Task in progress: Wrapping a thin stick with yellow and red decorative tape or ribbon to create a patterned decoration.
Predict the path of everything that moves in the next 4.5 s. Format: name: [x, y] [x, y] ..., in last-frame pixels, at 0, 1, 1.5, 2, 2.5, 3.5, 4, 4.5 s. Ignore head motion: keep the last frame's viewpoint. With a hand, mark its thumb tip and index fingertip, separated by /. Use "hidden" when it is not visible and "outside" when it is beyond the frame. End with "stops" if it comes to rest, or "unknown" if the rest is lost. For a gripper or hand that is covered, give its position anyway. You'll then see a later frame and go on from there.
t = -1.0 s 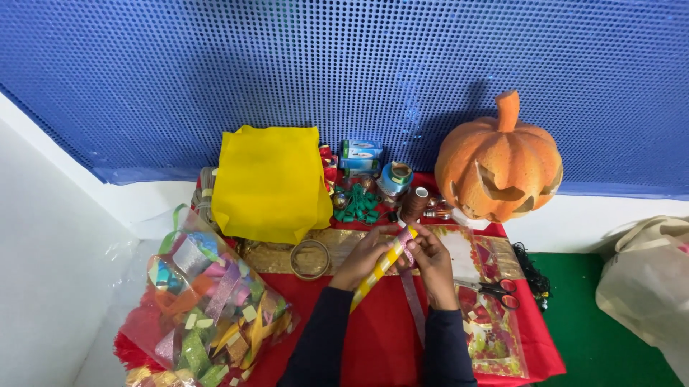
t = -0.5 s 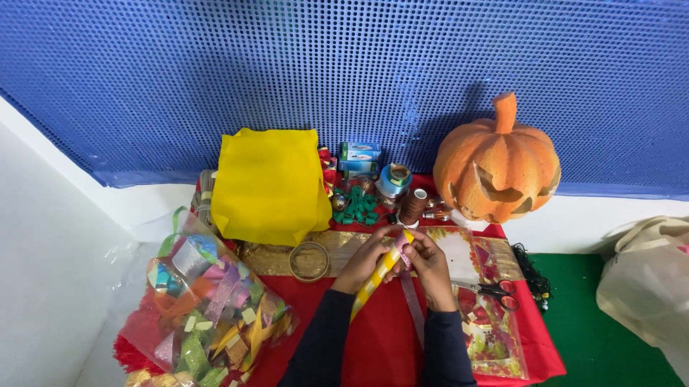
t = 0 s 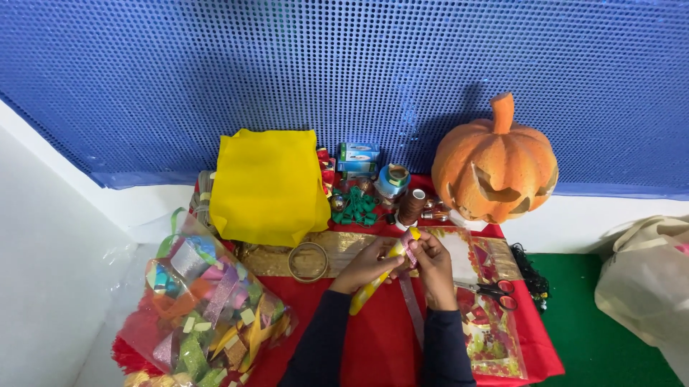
left hand: [403, 259]/[398, 243] [399, 245]/[401, 227] [397, 245]/[400, 226] [394, 243]/[398, 226] [391, 243]/[397, 223] [390, 242]/[395, 229] [402, 255]/[394, 239] [398, 248]/[392, 223]

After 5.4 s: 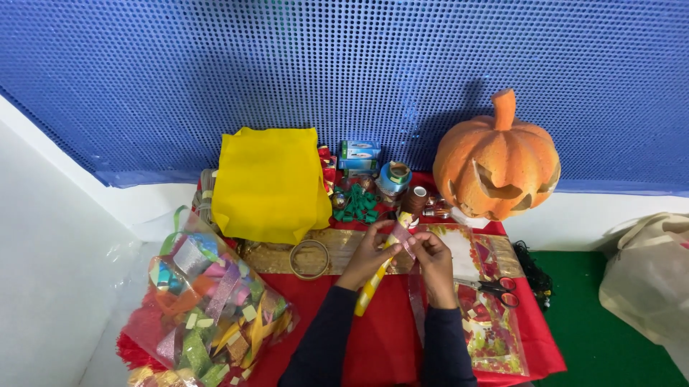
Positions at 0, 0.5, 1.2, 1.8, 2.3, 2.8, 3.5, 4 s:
left hand: [401, 246]/[390, 222] [397, 241]/[394, 223] [395, 241]/[392, 223] [390, 236]/[391, 224] [387, 234]/[390, 224] [392, 231]/[397, 236] [390, 234]/[394, 225] [400, 241]/[397, 225]
right hand: [408, 238]/[410, 238] [408, 237]/[410, 239] [406, 237]/[407, 240] [400, 241]/[404, 241] [400, 243]/[401, 238] [395, 244]/[395, 238] [403, 237]/[402, 232] [411, 237]/[409, 227]

